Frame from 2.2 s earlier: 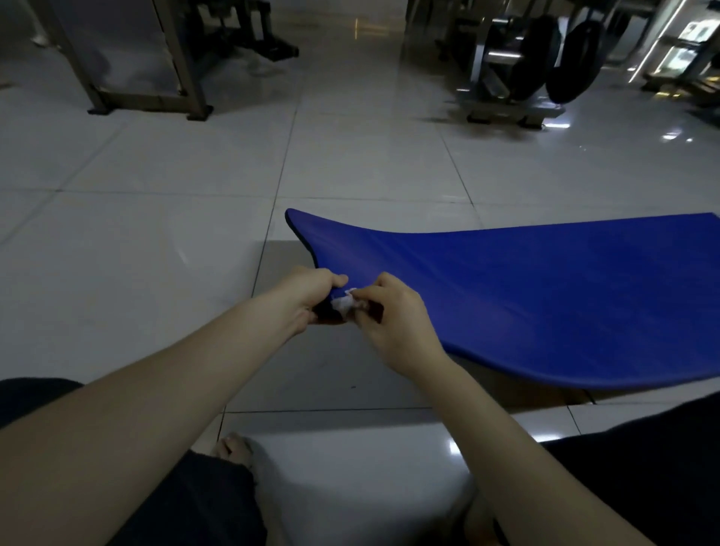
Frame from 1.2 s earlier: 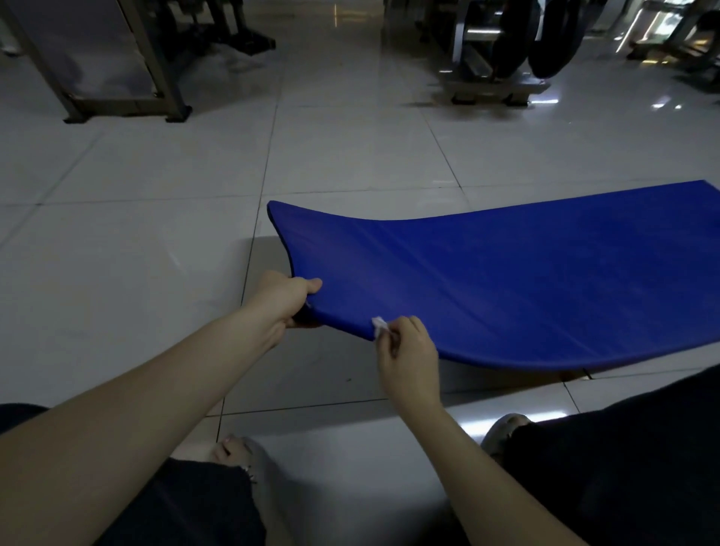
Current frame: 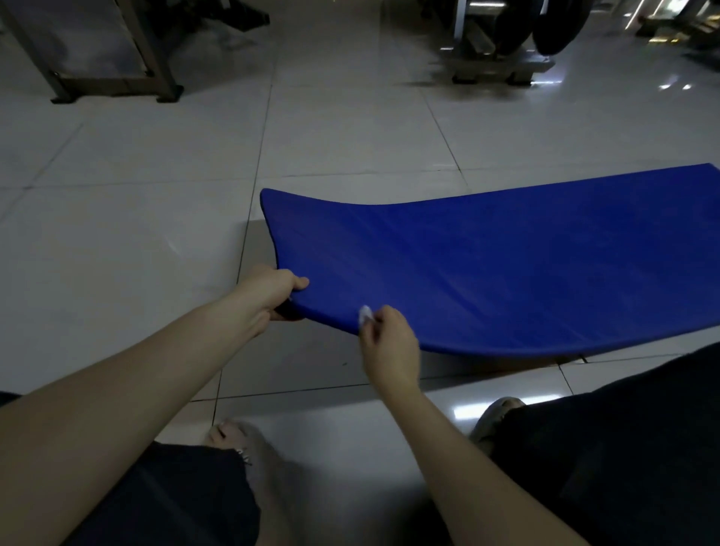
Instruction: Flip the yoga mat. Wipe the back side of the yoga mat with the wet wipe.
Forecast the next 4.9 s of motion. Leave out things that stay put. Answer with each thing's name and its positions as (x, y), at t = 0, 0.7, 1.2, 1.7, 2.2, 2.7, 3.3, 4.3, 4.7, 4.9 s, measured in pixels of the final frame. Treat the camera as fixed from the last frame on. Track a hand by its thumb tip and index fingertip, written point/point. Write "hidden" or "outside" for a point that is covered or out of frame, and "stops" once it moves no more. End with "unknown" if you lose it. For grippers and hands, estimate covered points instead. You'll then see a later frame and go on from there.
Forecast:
blue yoga mat: (506, 268) (440, 256) (422, 251) (422, 251) (422, 251) (422, 251) (422, 251) (422, 251) (424, 259) (388, 273)
white wet wipe: (366, 315) (302, 333) (328, 345) (349, 356) (408, 357) (331, 360) (322, 361) (408, 351) (363, 351) (306, 367)
left hand: (307, 285)/(300, 281) (281, 322)/(274, 320) (308, 368)/(303, 365) (319, 376)/(306, 354) (319, 375)/(307, 355) (320, 375)/(306, 356) (320, 374)/(305, 355) (381, 367)/(373, 356) (339, 362)/(332, 366) (288, 374)/(277, 378)
right hand: (368, 307)/(375, 333) (302, 325)/(311, 342) (312, 377)/(318, 374) (350, 352)/(354, 362) (405, 357)/(413, 361) (334, 353)/(342, 360) (327, 361)/(330, 364) (405, 348)/(417, 358) (361, 348)/(373, 358) (311, 364)/(321, 364)

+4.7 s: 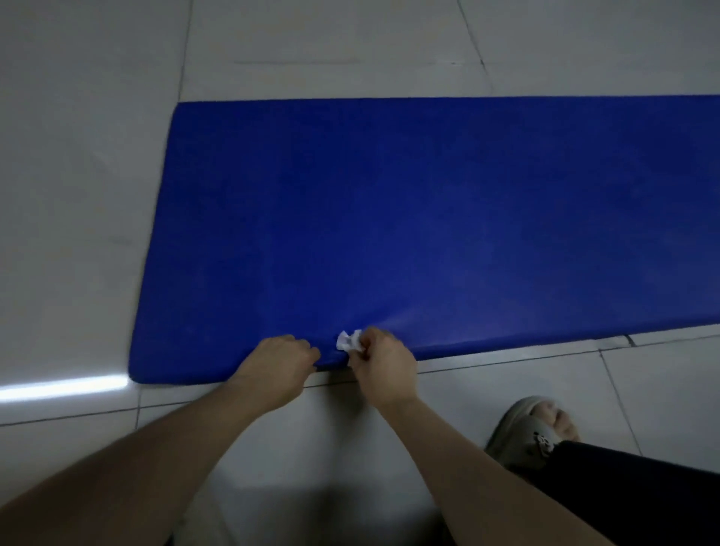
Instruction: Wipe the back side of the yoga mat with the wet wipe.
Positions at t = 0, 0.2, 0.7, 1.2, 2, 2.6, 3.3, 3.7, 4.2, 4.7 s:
blue yoga mat: (461, 223) (397, 240) (387, 235) stops
white wet wipe: (350, 341) (269, 365) (360, 360) (278, 359) (292, 358) (277, 358) (371, 350) (358, 363) (429, 360) (359, 352)
left hand: (316, 356)/(307, 360) (243, 375)/(227, 384) (253, 376)/(241, 369) (247, 372)/(245, 361) (248, 368)/(251, 355) (249, 372)/(249, 358) (241, 367)/(245, 359) (242, 368)/(247, 359) (373, 378)/(360, 356) (290, 353)/(298, 354)
right hand: (347, 338)/(364, 351) (275, 362)/(289, 360) (354, 351)/(372, 368) (275, 354)/(290, 363) (295, 358)/(308, 350) (277, 355)/(288, 360) (372, 347)/(376, 357) (361, 356)/(369, 372) (433, 347)/(432, 367) (361, 342)/(367, 353)

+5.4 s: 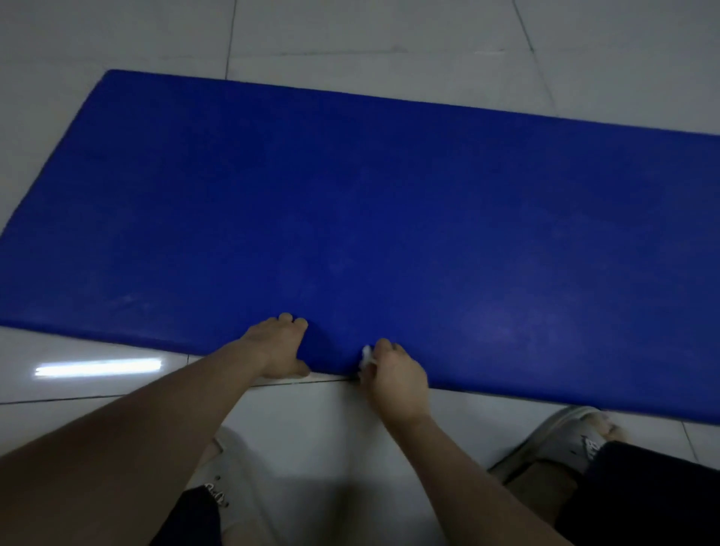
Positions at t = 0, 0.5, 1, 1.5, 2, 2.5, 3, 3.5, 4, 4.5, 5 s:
blue yoga mat: (382, 234) (382, 234) (382, 234) (382, 234) (382, 234) (382, 234) (382, 234) (362, 234) (312, 242) stops
white wet wipe: (367, 356) (319, 351) (425, 362) (413, 357) (330, 346) (468, 371) (474, 379) (420, 374) (351, 376) (334, 367) (454, 346)
left hand: (312, 368)/(301, 331) (322, 359)/(302, 330) (323, 363)/(306, 326) (323, 363)/(305, 329) (324, 361)/(302, 324) (323, 362)/(305, 327) (373, 371)/(359, 361) (308, 358)/(306, 363) (272, 383)/(245, 369) (283, 378)/(261, 352) (284, 379)/(261, 351)
right hand: (368, 350)/(377, 358) (325, 351)/(325, 359) (423, 362)/(430, 368) (418, 364)/(416, 364) (338, 356)/(329, 364) (467, 368)/(471, 375) (469, 371)/(490, 387) (422, 361)/(435, 371) (353, 363)/(368, 376) (335, 368)/(336, 378) (454, 349)/(461, 351)

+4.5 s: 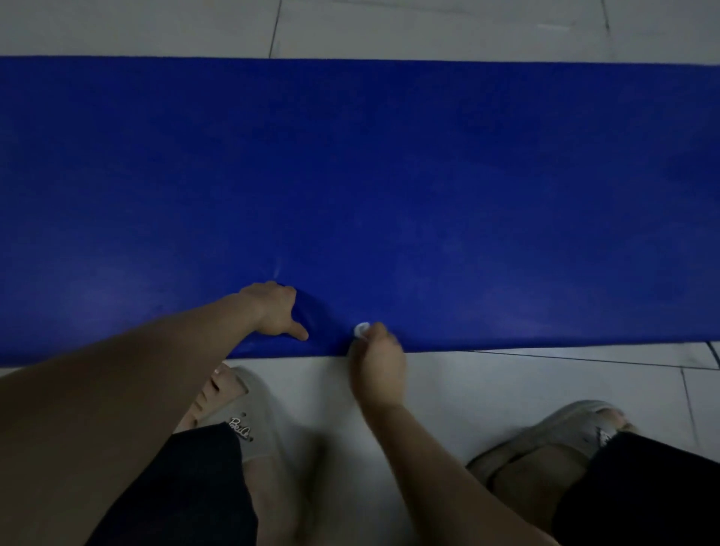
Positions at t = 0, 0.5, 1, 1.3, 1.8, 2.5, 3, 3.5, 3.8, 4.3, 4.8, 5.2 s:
white wet wipe: (361, 330) (482, 326) (337, 334) (477, 331) (339, 332) (318, 344) (380, 327) (497, 346) (488, 343) (346, 348) (487, 371) (359, 338)
left hand: (310, 334)/(289, 306) (311, 335)/(290, 305) (312, 332)/(289, 296) (312, 335)/(289, 303) (312, 334)/(289, 299) (311, 335)/(288, 309) (311, 335)/(289, 307) (351, 327)/(339, 326) (405, 336)/(404, 337) (294, 344)/(280, 341) (330, 349)/(315, 328) (330, 349)/(314, 325)
right hand: (362, 331)/(362, 341) (482, 329)/(489, 332) (344, 332)/(347, 330) (479, 332)/(484, 338) (342, 332)/(347, 338) (323, 348)/(326, 345) (378, 329)/(383, 335) (507, 332)/(515, 341) (493, 324)/(498, 341) (351, 349)/(357, 343) (493, 362)/(505, 366) (359, 338)/(365, 340)

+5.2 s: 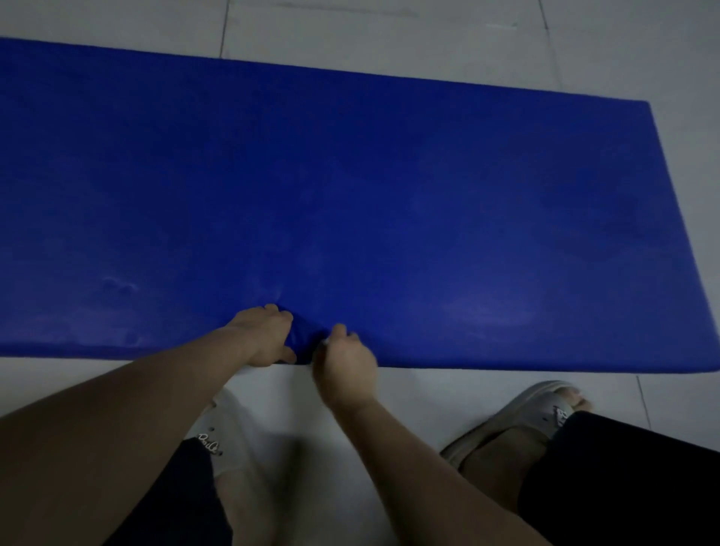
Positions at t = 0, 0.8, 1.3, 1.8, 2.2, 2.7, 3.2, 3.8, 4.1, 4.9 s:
blue yoga mat: (298, 208) (298, 208) (298, 208) (298, 208) (298, 208) (298, 208) (298, 208) (263, 204) (277, 199) (277, 199)
white wet wipe: (326, 341) (378, 354) (440, 351) (319, 336) (449, 352) (354, 358) (451, 363) (335, 356) (328, 346) (330, 355)
left hand: (299, 355)/(282, 332) (297, 354)/(283, 334) (299, 355)/(286, 334) (299, 355)/(284, 331) (298, 356)/(285, 334) (298, 355)/(283, 331) (351, 357)/(335, 351) (242, 343)/(234, 342) (315, 330)/(291, 320) (323, 339)/(293, 312)
right hand: (327, 341)/(333, 342) (377, 355)/(387, 347) (436, 354)/(443, 350) (319, 342)/(327, 336) (453, 349)/(465, 352) (360, 342)/(372, 339) (461, 351)/(467, 363) (339, 343)/(345, 342) (349, 334)/(354, 332) (348, 346)/(350, 339)

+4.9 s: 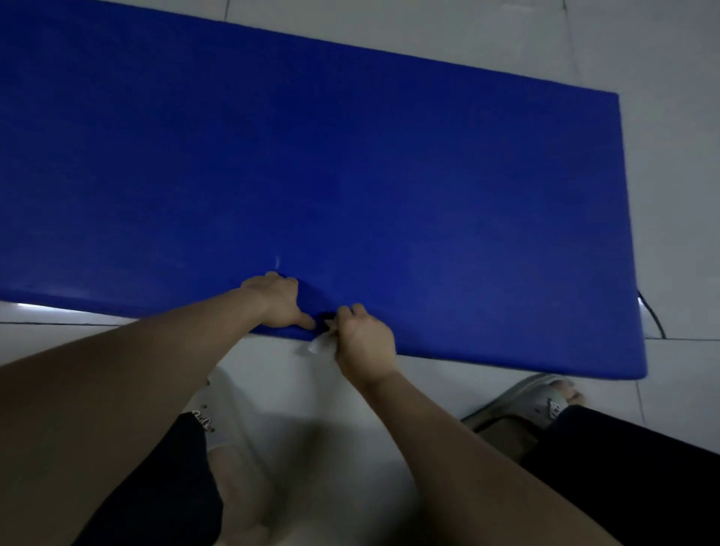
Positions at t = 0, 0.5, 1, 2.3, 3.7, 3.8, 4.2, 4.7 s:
blue yoga mat: (276, 178) (276, 178) (276, 178) (276, 178) (253, 175) (232, 167) (211, 149) (216, 151)
white wet wipe: (324, 339) (346, 338) (319, 343) (423, 342) (411, 338) (372, 327) (282, 307) (383, 326)
left hand: (318, 323)/(289, 295) (317, 323)/(289, 292) (324, 326)/(289, 291) (318, 322)/(290, 294) (299, 321)/(312, 314) (258, 312)/(272, 302) (267, 300)/(253, 287) (267, 300)/(253, 282)
right hand: (343, 331)/(345, 324) (353, 329)/(366, 327) (327, 330)/(326, 330) (424, 334)/(436, 342) (416, 336)/(415, 328) (378, 321)/(377, 316) (285, 301)/(293, 298) (388, 318)/(392, 323)

